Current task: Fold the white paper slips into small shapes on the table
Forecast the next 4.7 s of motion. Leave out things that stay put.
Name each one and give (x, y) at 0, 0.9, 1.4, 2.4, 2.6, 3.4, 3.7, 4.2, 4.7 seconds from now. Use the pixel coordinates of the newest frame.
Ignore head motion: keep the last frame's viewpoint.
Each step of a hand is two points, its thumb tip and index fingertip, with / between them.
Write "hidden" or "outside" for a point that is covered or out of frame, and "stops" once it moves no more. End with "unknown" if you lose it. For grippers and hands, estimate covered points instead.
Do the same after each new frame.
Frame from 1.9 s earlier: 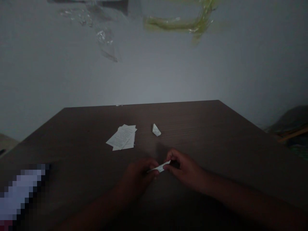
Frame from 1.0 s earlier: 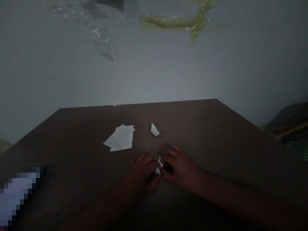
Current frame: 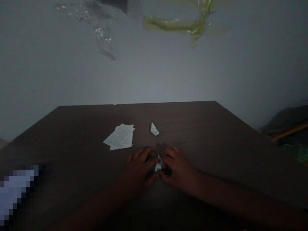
left hand: (149, 172)/(158, 162) (150, 174)/(159, 164) (151, 173)/(160, 168) (149, 176)/(161, 169) (148, 178)/(162, 170) (147, 179)/(161, 167) (143, 171)/(155, 165) (148, 169)/(157, 166) (147, 166)/(153, 164)
right hand: (160, 169)/(162, 167) (162, 163)/(166, 164) (162, 162)/(165, 161) (158, 175)/(156, 157) (155, 181)/(156, 157) (154, 188)/(155, 157) (162, 174)/(160, 161) (160, 169)/(157, 166) (162, 156)/(156, 152)

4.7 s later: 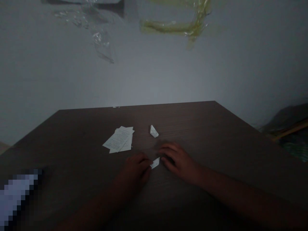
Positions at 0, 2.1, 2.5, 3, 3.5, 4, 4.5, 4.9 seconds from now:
small folded white paper shape: (155, 163) (158, 173) (158, 173) (158, 173) (157, 169) (155, 167) (154, 170) (155, 171)
small folded white paper shape: (154, 132) (153, 157) (154, 158) (148, 151) (153, 159) (154, 160) (156, 163) (157, 167)
left hand: (147, 169)/(153, 167) (148, 165)/(149, 164) (149, 166)/(151, 162) (144, 157)/(144, 155) (147, 166)/(149, 166) (146, 164)/(149, 166) (145, 164)/(151, 168) (149, 174)/(157, 171)
right hand: (162, 159)/(156, 154) (153, 164)/(153, 162) (154, 163)/(152, 160) (160, 182)/(154, 176) (159, 174)/(159, 168) (158, 170)/(159, 151) (157, 169)/(157, 158) (161, 169)/(157, 169)

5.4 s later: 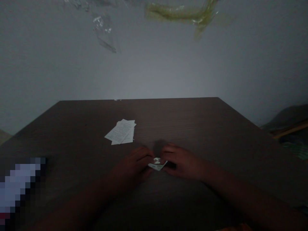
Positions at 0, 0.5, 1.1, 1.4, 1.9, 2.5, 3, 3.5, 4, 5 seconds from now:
small folded white paper shape: (157, 166) (158, 166) (159, 168) (159, 168) (158, 161) (160, 129) (157, 135) (152, 131) (147, 127) (147, 127)
white printed paper slip: (117, 132) (117, 132) (117, 132) (117, 132) (117, 132) (118, 131) (120, 131) (148, 143) (157, 169) (154, 162)
left hand: (148, 166)/(157, 166) (149, 164)/(153, 170) (150, 172)/(157, 170) (151, 172)/(157, 170) (149, 165)/(155, 164) (126, 143)/(127, 138) (119, 140)/(121, 143) (140, 155)/(142, 159) (153, 183)/(150, 179) (146, 177)/(155, 164)
right hand: (163, 169)/(160, 168) (163, 169)/(161, 169) (162, 168)/(161, 169) (161, 167)/(161, 169) (165, 168)/(159, 165) (162, 144)/(157, 136) (163, 145)/(157, 138) (157, 153)/(150, 139) (164, 167)/(154, 162) (165, 174)/(159, 161)

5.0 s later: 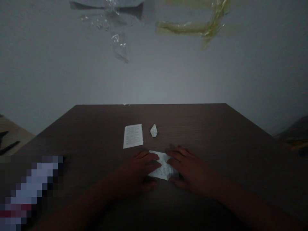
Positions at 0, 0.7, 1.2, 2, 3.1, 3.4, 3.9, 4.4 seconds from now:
white printed paper slip: (161, 166) (164, 165) (162, 159) (163, 168) (160, 166) stops
left hand: (152, 181)/(162, 168) (153, 181)/(162, 165) (156, 176)/(160, 168) (157, 184)/(164, 171) (146, 171)/(156, 169) (146, 170)/(156, 169) (146, 168)/(155, 167) (144, 168)/(155, 166)
right hand: (172, 180)/(165, 165) (171, 159)/(168, 158) (174, 156)/(171, 154) (168, 164)/(163, 159) (165, 182)/(157, 175) stops

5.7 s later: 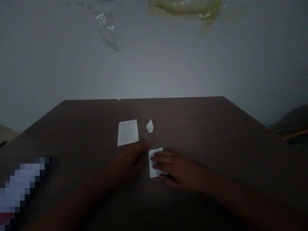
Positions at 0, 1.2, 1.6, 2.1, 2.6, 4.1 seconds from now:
white printed paper slip: (155, 163) (157, 163) (157, 164) (159, 169) stops
left hand: (139, 160)/(149, 148) (148, 164)/(153, 160) (145, 165)/(152, 161) (147, 178)/(159, 173) (149, 175)/(162, 170) unknown
right hand: (160, 178)/(151, 172) (162, 161)/(156, 159) (161, 161)/(156, 159) (162, 166)/(163, 170) (163, 163)/(163, 159) (169, 177)/(173, 175)

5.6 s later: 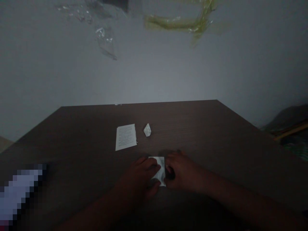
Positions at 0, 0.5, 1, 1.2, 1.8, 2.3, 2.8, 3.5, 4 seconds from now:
left hand: (155, 183)/(162, 171) (155, 172)/(160, 172) (154, 177)/(161, 168) (155, 178)/(162, 165) (154, 177)/(162, 162) (155, 183)/(163, 161) stops
right hand: (166, 181)/(169, 175) (167, 171)/(164, 168) (164, 163)/(164, 160) (165, 166)/(165, 162) (164, 164)/(166, 158) (163, 163)/(167, 157) (165, 166)/(166, 159) (165, 185)/(162, 174) (165, 169)/(166, 163)

